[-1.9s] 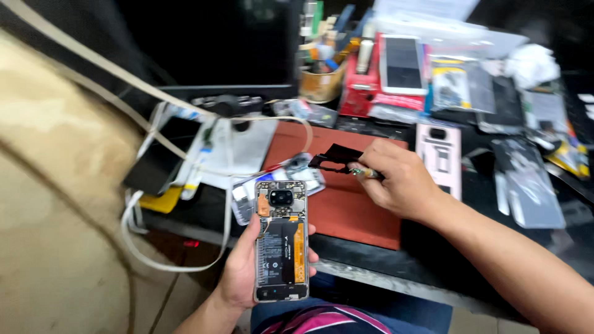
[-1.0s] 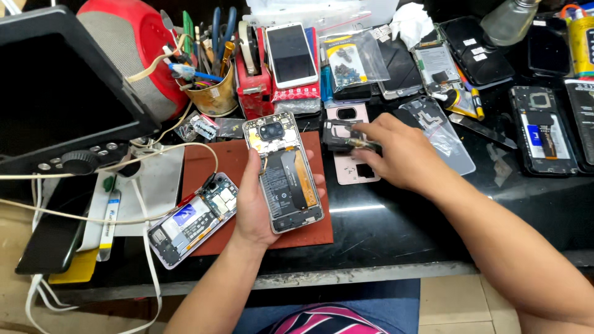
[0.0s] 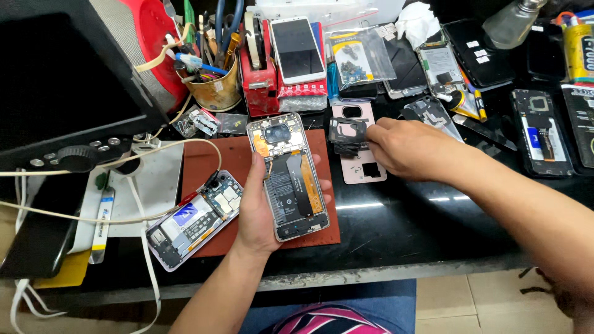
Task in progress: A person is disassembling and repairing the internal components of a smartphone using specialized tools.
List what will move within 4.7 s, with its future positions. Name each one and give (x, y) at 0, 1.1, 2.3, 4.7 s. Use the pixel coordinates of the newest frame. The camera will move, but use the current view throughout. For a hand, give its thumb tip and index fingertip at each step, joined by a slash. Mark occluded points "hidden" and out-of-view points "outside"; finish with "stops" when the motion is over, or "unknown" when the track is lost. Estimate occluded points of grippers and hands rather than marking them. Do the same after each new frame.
opened smartphone with black battery and orange flex cable: (289, 177) (288, 178) (287, 177) (299, 185)
black plastic motherboard cover: (349, 135) (400, 80) (392, 115) (392, 115)
precision screwdriver: hidden (423, 80) (366, 153) (238, 122)
left hand: (257, 153)/(310, 154) (255, 157)/(305, 149) (264, 155)/(291, 154) (201, 278)/(230, 257)
right hand: (375, 146)/(373, 145) (412, 80)/(418, 75) (377, 159)/(370, 155) (247, 130)/(248, 124)

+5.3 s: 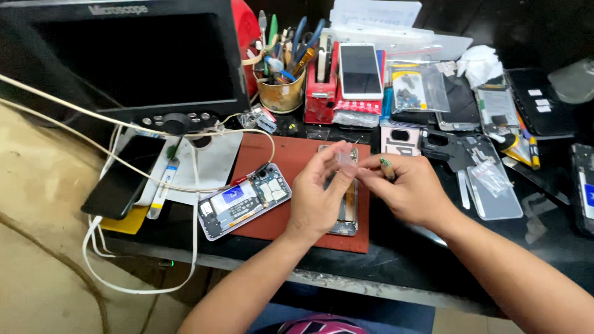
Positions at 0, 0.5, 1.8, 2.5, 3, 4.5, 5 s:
precision screwdriver: (387, 168) (412, 167) (413, 190) (410, 188) (398, 192) (399, 182) (430, 152)
small clear plastic parts bag: (346, 160) (352, 163) (363, 186) (364, 176) (365, 177) (373, 182) (405, 158)
left hand: (353, 166)/(341, 141) (365, 172)/(355, 144) (378, 195)/(374, 165) (365, 183)/(360, 153) (360, 176)/(364, 167) (374, 183)/(378, 178) (335, 163)/(338, 146)
right hand: (362, 171)/(355, 163) (409, 176)/(414, 138) (399, 190)/(395, 185) (394, 186)/(392, 179) (387, 188)/(383, 183) (381, 188)/(383, 189) (418, 160)/(421, 164)

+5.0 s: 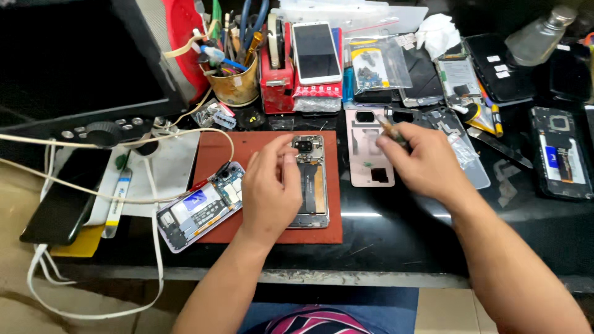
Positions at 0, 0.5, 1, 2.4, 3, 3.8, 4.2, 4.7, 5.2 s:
opened smartphone with black battery and orange flex cable: (307, 182) (310, 177) (313, 179) (339, 162) (365, 176) (351, 157) (316, 150) (321, 154) (342, 150)
black plastic motherboard cover: (405, 118) (404, 120) (406, 121) (403, 140) (403, 140) (403, 140) (403, 140) (403, 140) hidden
precision screwdriver: (394, 133) (422, 118) (422, 116) (435, 124) (417, 123) (448, 116) (451, 111) (455, 121) (448, 143)
left hand: (293, 157)/(295, 138) (342, 192)/(296, 151) (334, 197)/(290, 147) (329, 165)/(318, 128) (355, 178)/(344, 140) (337, 159)/(322, 130) (307, 145)/(290, 118) (311, 154)/(297, 121) (342, 162)/(319, 137)
right hand: (382, 142)/(386, 147) (409, 132)/(426, 120) (407, 126)/(426, 113) (421, 136)/(435, 121) (410, 130)/(415, 134) (439, 120)/(448, 126) (454, 124)/(457, 114) (461, 139)/(464, 128) (342, 185)/(362, 119)

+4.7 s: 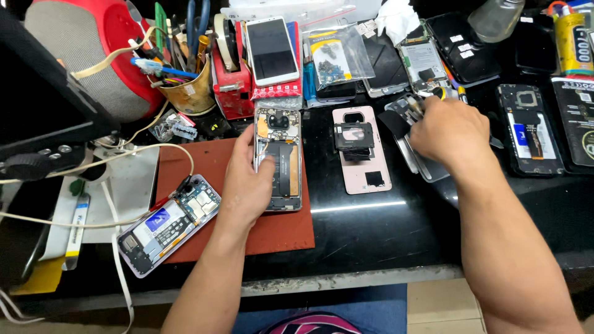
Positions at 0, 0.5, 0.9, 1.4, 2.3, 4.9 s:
opened smartphone with black battery and orange flex cable: (279, 159) (299, 152) (313, 140) (321, 128) (343, 136) (354, 128)
precision screwdriver: (417, 109) (409, 125) stops
left hand: (270, 159)/(254, 125) (303, 164)/(278, 141) (277, 186)/(271, 146) (27, 254)/outside (29, 231)/outside (49, 204)/outside
right hand: (425, 126)/(429, 114) (304, 189)/(317, 118) (320, 175)/(327, 109) (324, 158)/(333, 99) (336, 156)/(364, 103) (351, 149)/(361, 119)

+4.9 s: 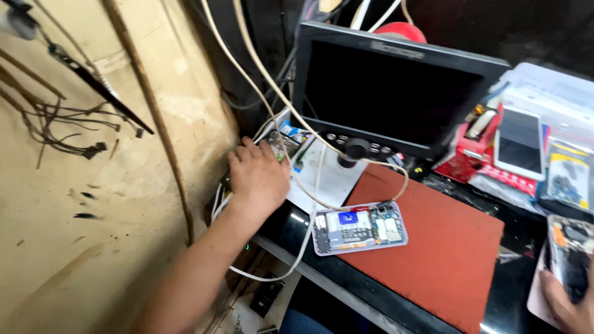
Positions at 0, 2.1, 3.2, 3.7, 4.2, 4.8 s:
opened smartphone with black battery and orange flex cable: (571, 260) (581, 276) stops
left hand: (286, 161)/(259, 141) (286, 161)/(268, 150) (369, 291)/(377, 270) (373, 313)/(380, 290) (376, 325)/(383, 298) (371, 330)/(381, 305)

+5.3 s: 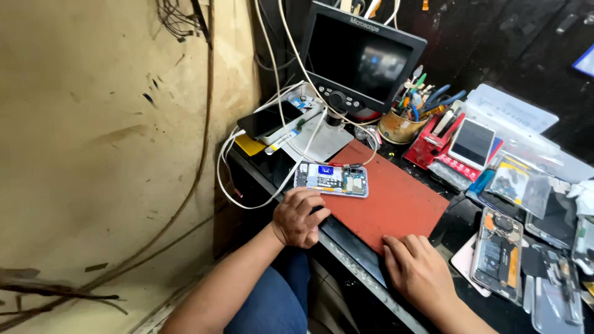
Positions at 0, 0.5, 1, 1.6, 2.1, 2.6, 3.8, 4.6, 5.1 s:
opened smartphone with black battery and orange flex cable: (498, 254) (498, 254) (498, 254) (496, 239) (486, 228) (367, 225) (378, 236) stops
left hand: (319, 229)/(328, 210) (317, 228)/(331, 213) (320, 228)/(334, 212) (321, 228)/(335, 213) (330, 228)/(342, 210) (345, 203)/(385, 202) (375, 233)/(400, 225) (376, 241)/(397, 231) (375, 234)/(397, 228)
right hand: (384, 249)/(386, 239) (383, 247)/(386, 240) (394, 248)/(398, 245) (478, 242)/(526, 244) (465, 237)/(516, 225) (370, 232)/(387, 207) (387, 225)/(394, 223) (388, 231)/(407, 240) (387, 235)/(408, 247)

